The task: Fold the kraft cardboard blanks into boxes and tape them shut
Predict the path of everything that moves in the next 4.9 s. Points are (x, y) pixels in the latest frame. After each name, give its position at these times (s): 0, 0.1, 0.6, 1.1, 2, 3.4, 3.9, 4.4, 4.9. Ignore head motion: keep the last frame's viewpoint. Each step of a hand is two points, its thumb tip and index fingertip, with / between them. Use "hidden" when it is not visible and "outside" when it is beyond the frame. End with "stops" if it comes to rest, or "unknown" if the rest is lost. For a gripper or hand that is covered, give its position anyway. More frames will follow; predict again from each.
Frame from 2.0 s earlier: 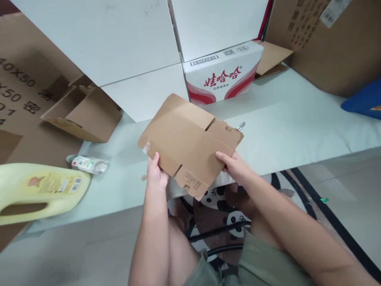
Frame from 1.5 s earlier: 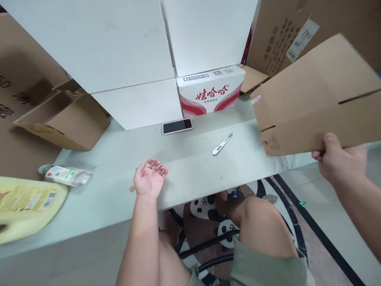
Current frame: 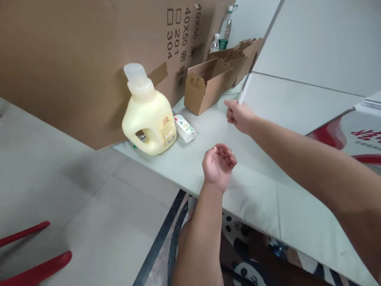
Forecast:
kraft cardboard box: (207, 86) (204, 86) (224, 103) (298, 174) (300, 182) (289, 188) (273, 183) (289, 154) (300, 156)
white utility knife: (243, 92) (227, 66) (268, 82) outside hidden outside outside outside outside
left hand: (218, 147)/(224, 149) (217, 147)/(222, 149) (203, 152)/(206, 156) (273, 161)/(265, 144) (324, 193)/(307, 158) (308, 176)/(295, 157) (294, 167)/(293, 162) (281, 163)/(272, 161) (279, 160)/(275, 167)
right hand: (222, 100)/(231, 107) (210, 83)/(212, 91) (245, 102)/(244, 112) outside outside outside outside outside/(360, 208) outside

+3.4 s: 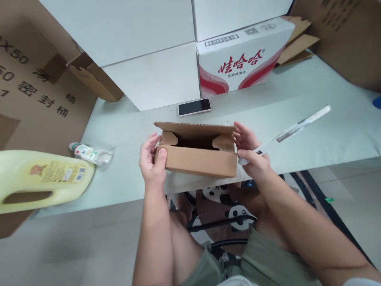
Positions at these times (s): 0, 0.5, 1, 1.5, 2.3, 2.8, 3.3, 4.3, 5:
kraft cardboard box: (198, 151) (194, 152) (189, 122) (197, 119) (209, 134) (217, 134) stops
white utility knife: (283, 137) (286, 142) (247, 154) (266, 167) (288, 143) (262, 106) (249, 156) (246, 163) (250, 166)
left hand: (165, 149)/(156, 137) (158, 147)/(161, 141) (161, 144)/(170, 140) (168, 139)/(180, 142) (206, 165)/(211, 146) (218, 159)/(222, 143) (219, 160)/(220, 142) (221, 161)/(220, 143) (222, 159)/(219, 142)
right hand: (238, 149)/(234, 122) (246, 145)/(236, 136) (220, 168)/(205, 149) (225, 174)/(212, 148) (245, 151)/(238, 152) (263, 131)/(267, 124) (248, 169)/(246, 160) (249, 171)/(236, 170) (251, 175)/(238, 170)

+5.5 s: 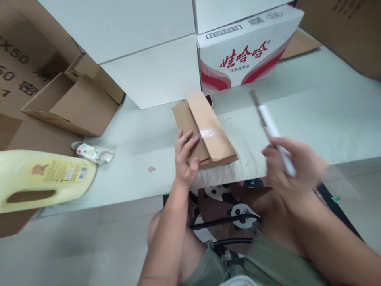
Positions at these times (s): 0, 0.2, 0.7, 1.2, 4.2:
kraft cardboard box: (204, 132) (198, 128) (198, 129) (196, 132) (202, 159)
white utility knife: (272, 133) (247, 132) (239, 132) stops
left hand: (198, 158)/(198, 139) (171, 152)/(173, 137) (165, 145)/(165, 146) (163, 151)/(158, 148) (144, 160)/(157, 149)
right hand: (266, 155)/(262, 147) (242, 140)/(243, 129) (224, 151)/(227, 138) (216, 152)/(216, 147) (235, 147)/(231, 142)

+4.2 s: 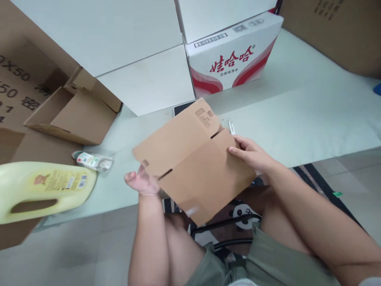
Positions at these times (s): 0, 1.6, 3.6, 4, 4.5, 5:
kraft cardboard box: (195, 161) hidden hidden (283, 48) stops
kraft cardboard box: (73, 116) (73, 116) hidden (173, 162) (182, 155) (181, 155)
left hand: (139, 165)/(153, 154) (139, 156)/(148, 153) (78, 193)/(86, 189) (103, 167)/(124, 148) (125, 158)/(149, 154) (147, 153)/(139, 139)

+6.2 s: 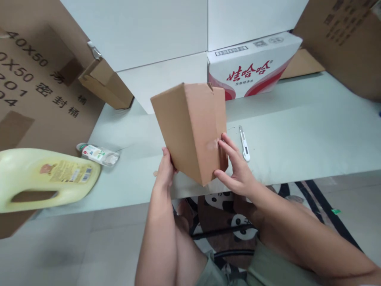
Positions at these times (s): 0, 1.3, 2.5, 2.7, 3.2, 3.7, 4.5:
kraft cardboard box: (192, 133) (205, 140) (205, 140) (204, 140) (203, 139) (203, 140) (205, 141)
white utility knife: (244, 144) (243, 140) (246, 150) (239, 152) (232, 148) (263, 147) (250, 133)
left hand: (164, 145)/(180, 152) (197, 160)/(203, 148) (197, 161)/(204, 148) (197, 161)/(205, 148) (196, 162)/(203, 148) (203, 169)/(197, 143) (169, 149)/(174, 150)
right hand: (213, 171)/(218, 140) (242, 150)/(241, 137) (236, 151)/(234, 144) (229, 152)/(227, 148) (224, 148)/(219, 145) (262, 144)/(252, 137) (221, 165)/(218, 151)

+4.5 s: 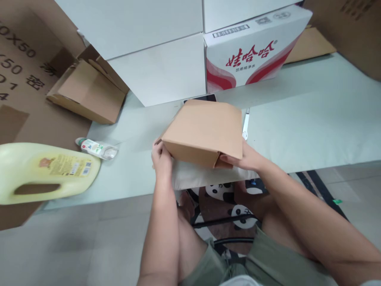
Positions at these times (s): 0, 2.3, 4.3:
kraft cardboard box: (202, 133) (230, 195) (195, 140)
right hand: (219, 157)/(216, 142) (242, 154)/(234, 141) (239, 135)/(243, 128)

